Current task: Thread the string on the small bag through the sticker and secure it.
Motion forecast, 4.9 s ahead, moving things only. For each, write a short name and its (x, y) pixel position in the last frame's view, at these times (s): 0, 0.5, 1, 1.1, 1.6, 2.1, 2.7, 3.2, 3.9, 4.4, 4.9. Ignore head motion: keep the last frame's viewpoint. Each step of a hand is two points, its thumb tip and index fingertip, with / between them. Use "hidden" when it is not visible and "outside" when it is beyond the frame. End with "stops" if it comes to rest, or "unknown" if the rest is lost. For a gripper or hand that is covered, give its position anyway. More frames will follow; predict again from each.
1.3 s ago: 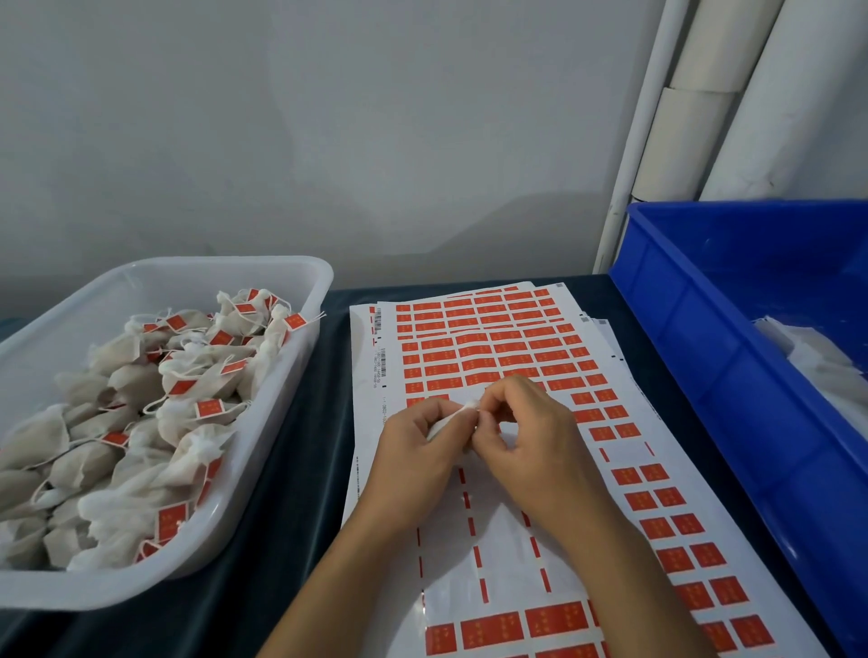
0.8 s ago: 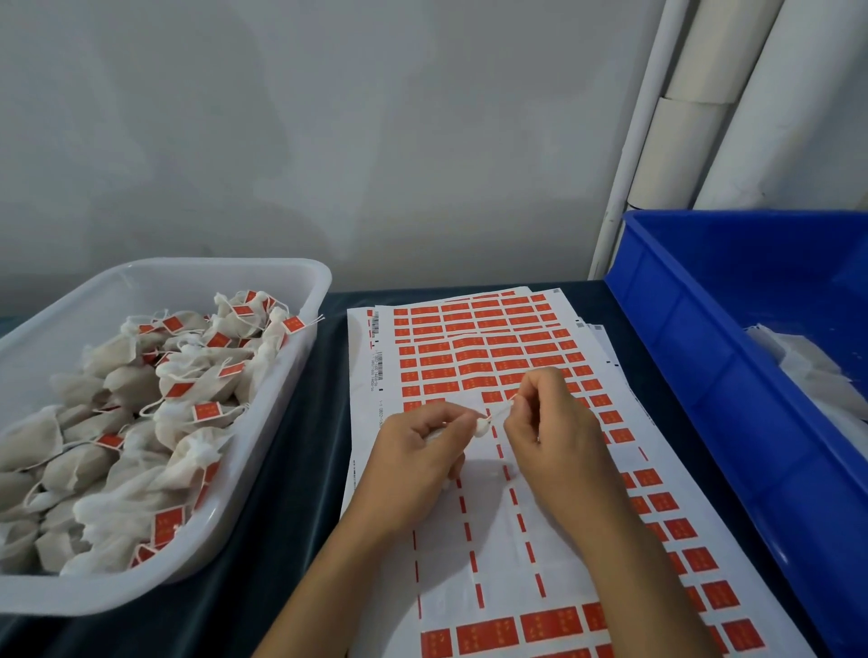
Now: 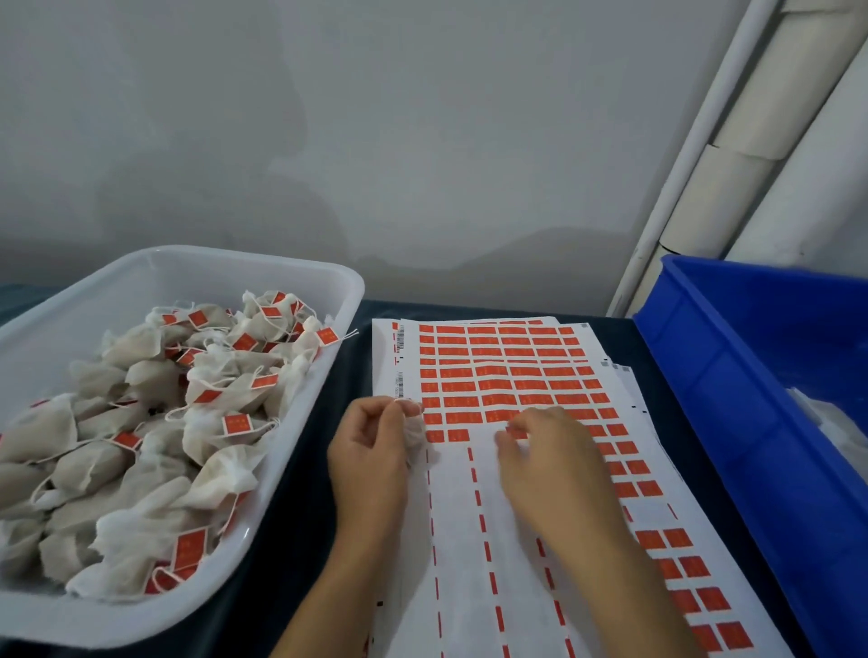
small white bag with string: (412, 434) (396, 440) (402, 444) (402, 439) (397, 436) (400, 430) (404, 433) (405, 436) (445, 477) (467, 482) (458, 467)
red sticker: (457, 436) (457, 436) (457, 436) (457, 436) (457, 436) (457, 436) (457, 436) (483, 423) (524, 403) (531, 432) (508, 442)
sheet of red stickers: (522, 509) (522, 509) (546, 492) (543, 490) (529, 492) (523, 489) (530, 507) stops
left hand: (396, 403)/(412, 407) (368, 422)/(380, 416) (374, 406)/(384, 407) (378, 407)/(388, 409) (367, 411)/(380, 412) (377, 406)/(387, 409) (382, 403)/(392, 405) (381, 407)/(392, 408) (449, 417)/(458, 438) (485, 427)/(499, 440) (490, 433)/(503, 449)
right hand: (494, 424)/(506, 410) (409, 433)/(461, 416) (422, 439)/(464, 420) (411, 424)/(455, 420) (401, 430)/(441, 416) (417, 417)/(439, 424) (448, 407)/(461, 414) (425, 416)/(437, 420) (523, 423)/(509, 413) (532, 430)/(524, 415) (510, 439)/(500, 432)

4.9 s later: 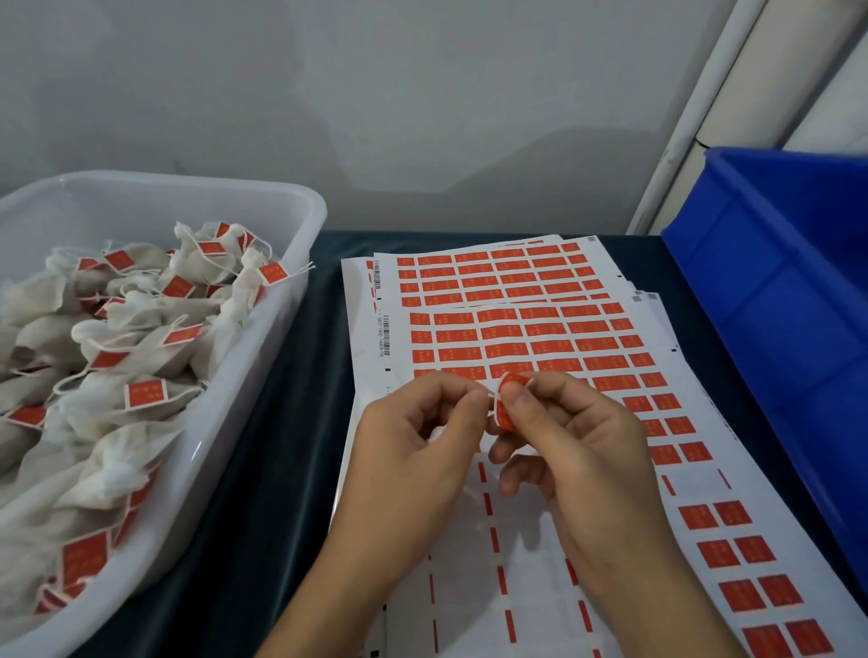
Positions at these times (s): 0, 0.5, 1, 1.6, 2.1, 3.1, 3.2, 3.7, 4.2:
small white bag with string: (442, 434) (451, 487) (441, 486) (454, 489) (454, 451) (431, 524) (432, 525) (432, 519) (449, 518)
red sticker: (507, 400) (493, 391) (475, 389) (489, 392) (508, 408) (510, 423) (510, 423) (501, 419) (509, 427)
left hand: (484, 389)/(501, 409) (482, 384)/(499, 411) (467, 386)/(478, 408) (477, 387)/(488, 402) (513, 412)/(521, 385) (499, 414)/(505, 422) (497, 414)/(506, 422) (489, 405)/(502, 420) (495, 413)/(500, 429)
right hand: (508, 397)/(496, 387) (512, 389)/(492, 365) (494, 414)/(478, 401) (499, 400)/(492, 400) (531, 404)/(515, 422) (535, 394)/(515, 399) (537, 396)/(516, 398) (500, 426)/(501, 396) (509, 411)/(502, 416)

